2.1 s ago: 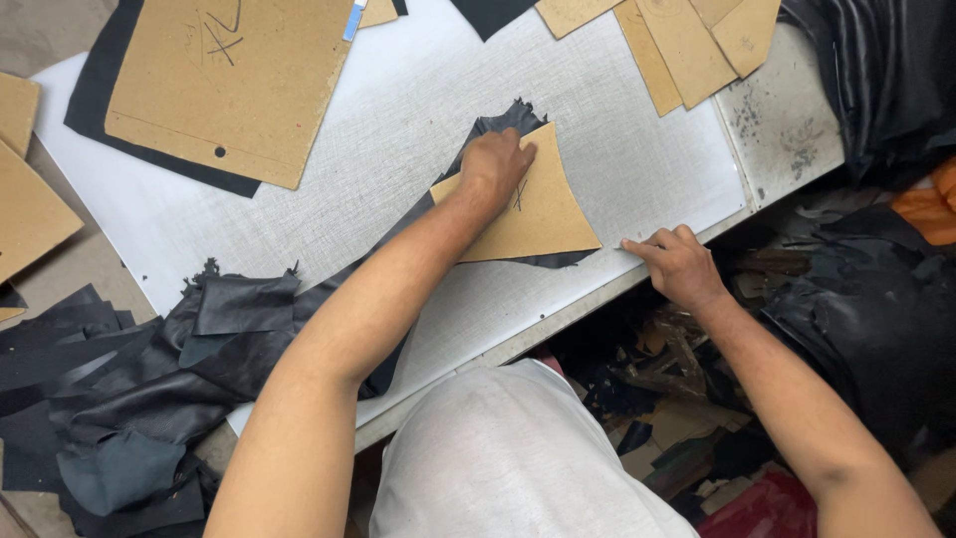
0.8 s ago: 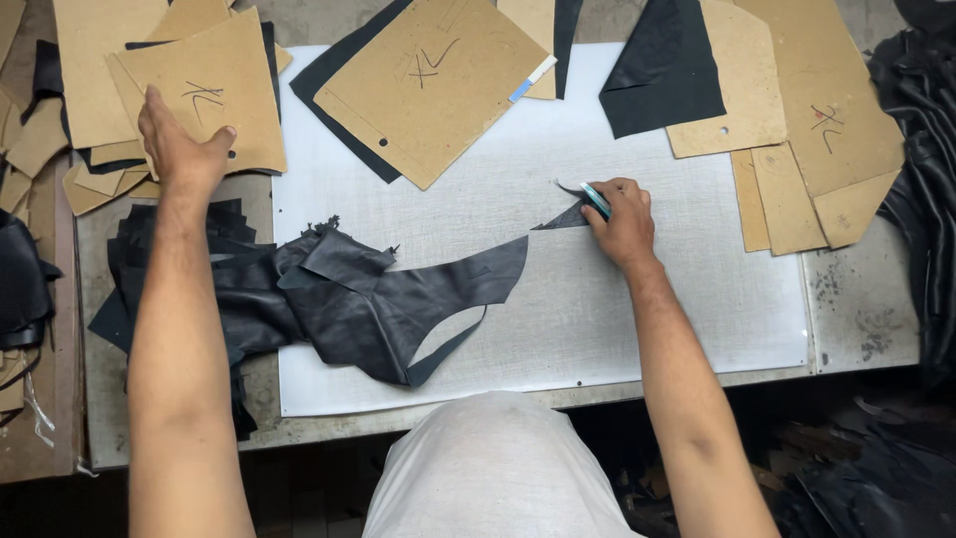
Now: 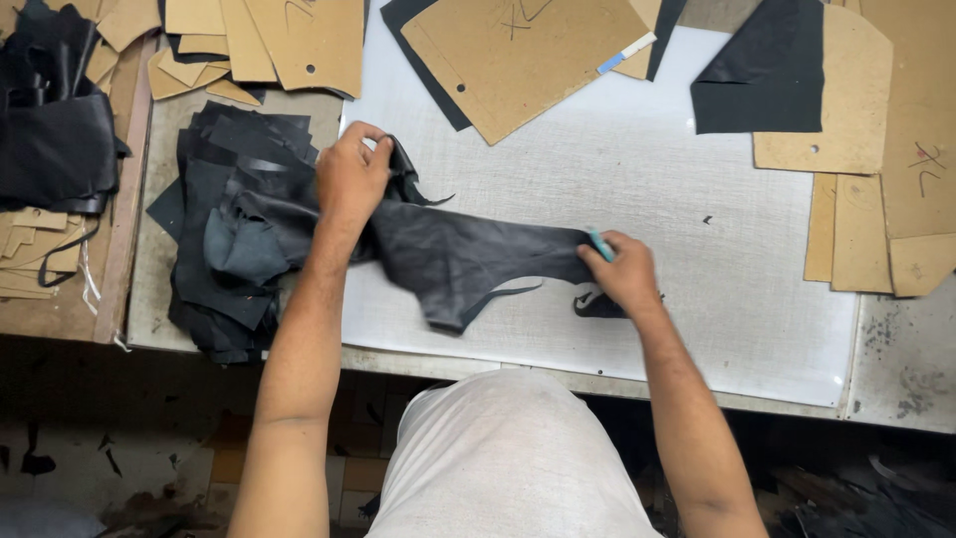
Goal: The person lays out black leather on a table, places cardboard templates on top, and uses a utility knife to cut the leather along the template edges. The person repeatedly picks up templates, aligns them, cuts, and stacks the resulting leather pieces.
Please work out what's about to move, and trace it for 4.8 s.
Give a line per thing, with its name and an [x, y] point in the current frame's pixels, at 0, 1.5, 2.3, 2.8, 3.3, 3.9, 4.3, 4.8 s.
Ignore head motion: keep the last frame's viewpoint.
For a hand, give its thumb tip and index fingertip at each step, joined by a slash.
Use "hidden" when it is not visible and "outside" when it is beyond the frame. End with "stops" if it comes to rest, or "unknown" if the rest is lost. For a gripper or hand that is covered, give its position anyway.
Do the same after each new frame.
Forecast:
large ragged black leather hide: [426, 251] [501, 213] [516, 288] [590, 60] [563, 147] [563, 147] [563, 147] [566, 161]
teal utility knife: [600, 245] [737, 365] [783, 324] [952, 244] [635, 261] [543, 278] [479, 290] [683, 330]
left hand: [389, 144]/[380, 142] [359, 277]/[356, 266] [341, 259]/[364, 240] [352, 153]/[375, 68] [423, 280]/[397, 265] [429, 289]/[407, 215] [438, 339]/[441, 316] [403, 181]/[384, 183]
right hand: [580, 248]/[591, 241] [707, 372]/[706, 375] [772, 316]/[738, 302] [943, 198]/[923, 216] [628, 273]/[631, 254] [456, 263]/[419, 250] [473, 305]/[474, 278] [672, 333]/[669, 316]

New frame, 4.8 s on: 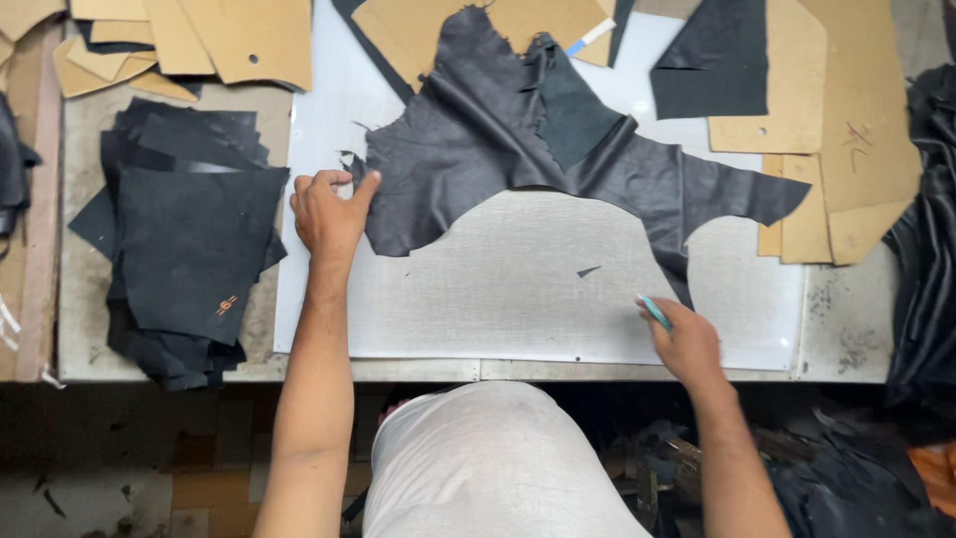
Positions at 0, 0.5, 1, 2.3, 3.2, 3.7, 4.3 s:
large ragged black leather hide: [530, 149] [462, 214] [457, 238] [470, 245] [502, 242] [454, 247] [454, 247]
teal utility knife: [656, 312] [711, 311] [679, 292] [730, 244] [783, 292] stops
left hand: [365, 177]/[344, 180] [347, 345]/[328, 348] [454, 298]/[425, 314] [451, 275]/[435, 243] [496, 255]/[467, 204] [451, 250]/[416, 204] [576, 77]/[578, 27]
right hand: [646, 317]/[641, 300] [681, 300]/[698, 284] [647, 299]/[658, 281] [715, 241]/[737, 238] [777, 267]/[780, 261] stops

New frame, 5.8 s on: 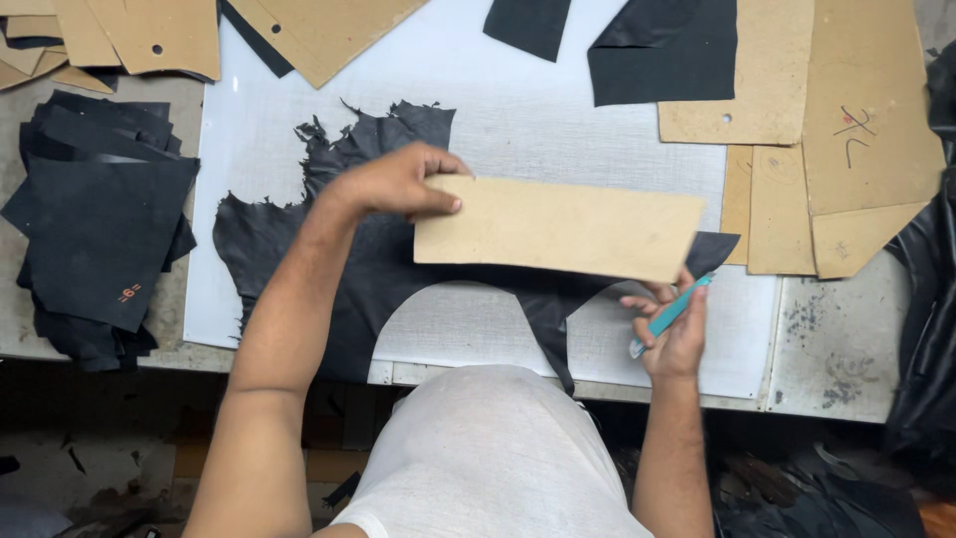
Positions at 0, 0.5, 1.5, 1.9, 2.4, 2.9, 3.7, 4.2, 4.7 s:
teal utility knife: [672, 312] [636, 296] [637, 306] [645, 302] [483, 209] [431, 174] [524, 189] [492, 183] [571, 179]
pale rectangular cardboard template: [556, 229] [520, 240] stops
left hand: [458, 208]/[468, 189] [480, 268]/[482, 205] [503, 275]/[489, 224] [513, 278]/[498, 231] [519, 267]/[494, 224] [531, 266]/[503, 221] [525, 270]/[505, 225] [526, 270]/[505, 227] [505, 250]/[494, 221]
right hand: [700, 288]/[669, 262] [605, 289]/[618, 268] [605, 295]/[617, 275] [611, 293]/[624, 275] [480, 214]/[466, 202] [428, 245]/[411, 244] [517, 197]/[507, 189] [492, 189]/[480, 183] [561, 184]/[557, 171]

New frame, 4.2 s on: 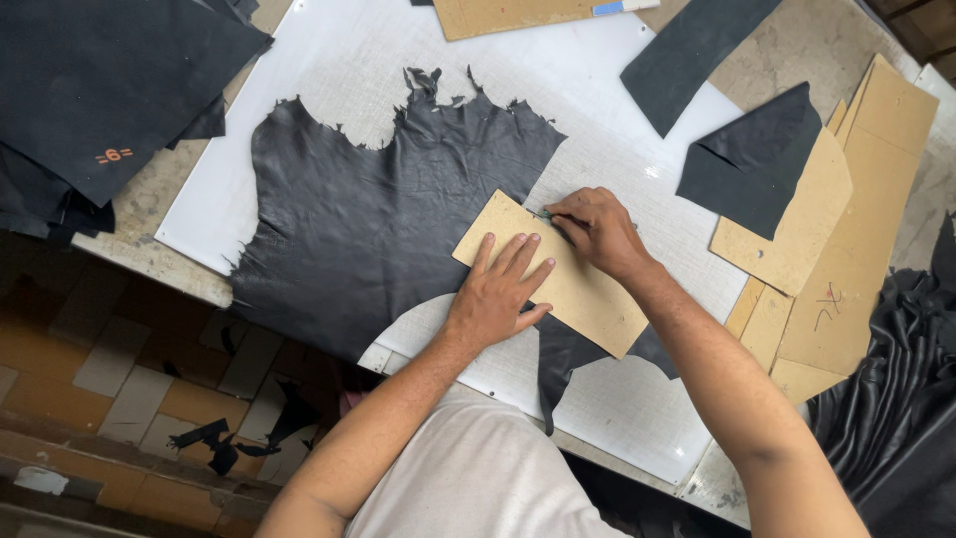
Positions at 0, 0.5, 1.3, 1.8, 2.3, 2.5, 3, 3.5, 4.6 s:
teal utility knife: [559, 218] [637, 253] [529, 311] [642, 386] [642, 333] [608, 374] [507, 326] [568, 377] [677, 449]
pale rectangular cardboard template: [557, 273] [557, 273] [557, 273] [557, 273] [557, 273] [557, 273] [557, 273] [562, 285] outside
left hand: [549, 311]/[549, 262] [541, 285]/[542, 253] [518, 250]/[570, 261] [501, 250]/[565, 259] [500, 251]/[567, 257] [500, 252]/[566, 260] [512, 256]/[570, 258] [526, 249]/[548, 247] outside
right hand: [555, 224]/[547, 213] [625, 252]/[626, 239] [470, 286]/[467, 268] [634, 381]/[635, 370] [640, 323]/[646, 319] [608, 363]/[615, 356] [502, 316]/[512, 304] [560, 366]/[577, 358] [661, 424]/[653, 420]

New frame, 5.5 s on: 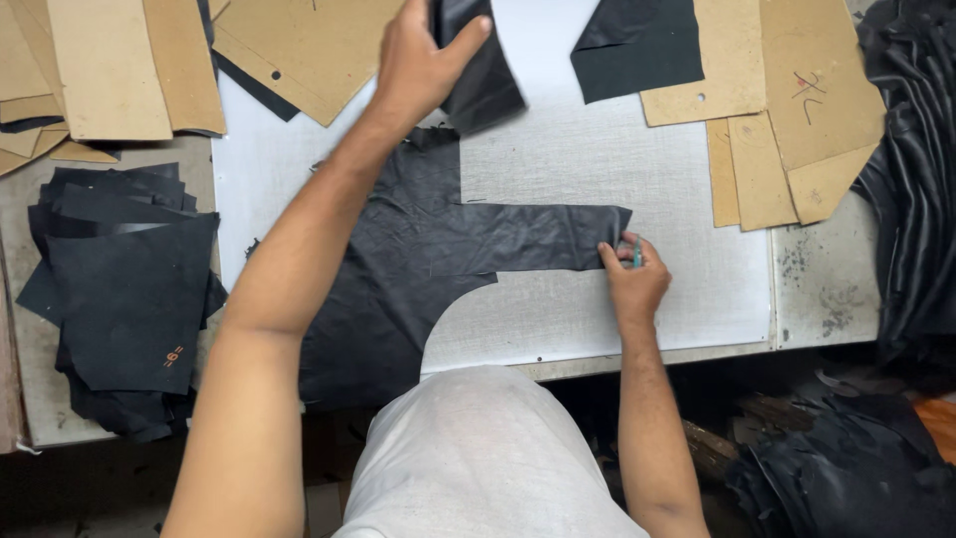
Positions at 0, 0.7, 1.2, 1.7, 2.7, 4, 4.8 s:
large ragged black leather hide: [396, 269] [396, 269] [396, 269] [396, 269] [349, 291] [525, 216] [500, 236]
teal utility knife: [638, 256] [635, 303] [684, 243] [686, 266] [369, 198] [576, 298] [680, 267]
rectangular black leather strip: [478, 63] [540, 284] [565, 241] [419, 193] [136, 282] stops
rectangular black leather strip: [530, 239] [580, 238] [568, 247] [400, 211] hidden hidden hidden
left hand: [485, 20]/outside [504, 248]/[503, 237] [492, 225]/[469, 204] [354, 205]/[326, 175] [271, 360]/[278, 358] [399, 231]/[376, 230] [527, 258]/[503, 210]
right hand: [607, 249]/[626, 238] [592, 319]/[595, 299] [642, 236]/[662, 227] [676, 228]/[675, 224] [382, 209]/[373, 182] [549, 295]/[567, 277] [643, 261]/[655, 262]

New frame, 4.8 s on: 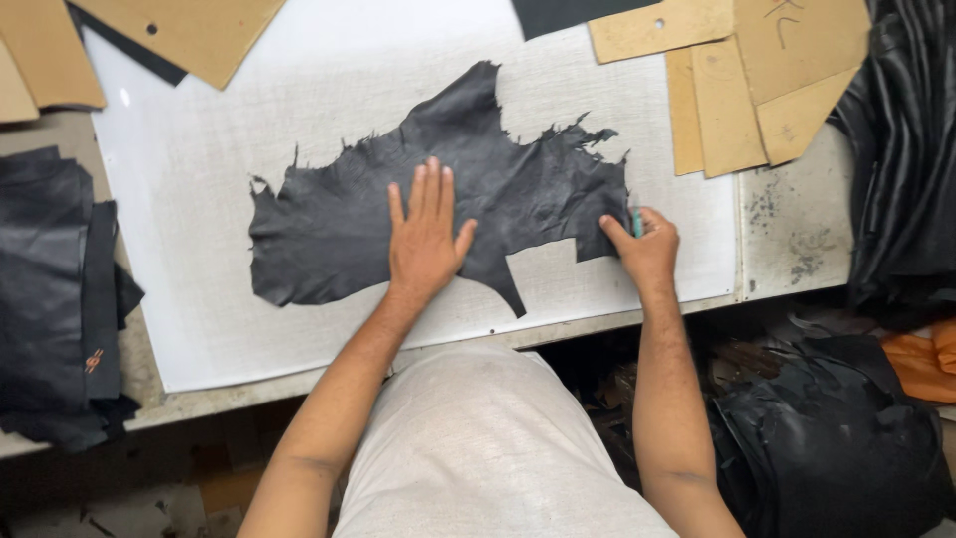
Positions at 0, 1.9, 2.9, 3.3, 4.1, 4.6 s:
teal utility knife: [638, 224] hidden [759, 223] stops
angular black leather piece with folded corner: [575, 12] [430, 24] outside stops
rounded cardboard template with hole: [665, 27] [519, 49] [525, 14] stops
stack of long cardboard templates marked XL: [769, 67] [745, 66] [742, 30] stops
left hand: [476, 223]/[444, 171] [413, 78]/[453, 12] [334, 234]/[271, 193] [334, 233]/[274, 192] [357, 218]/[290, 191] [487, 302]/[489, 292]
right hand: [604, 218]/[618, 217] [725, 184]/[769, 157] [461, 284]/[447, 250] [453, 143]/[472, 86] [570, 244]/[608, 201] [572, 240]/[607, 200]

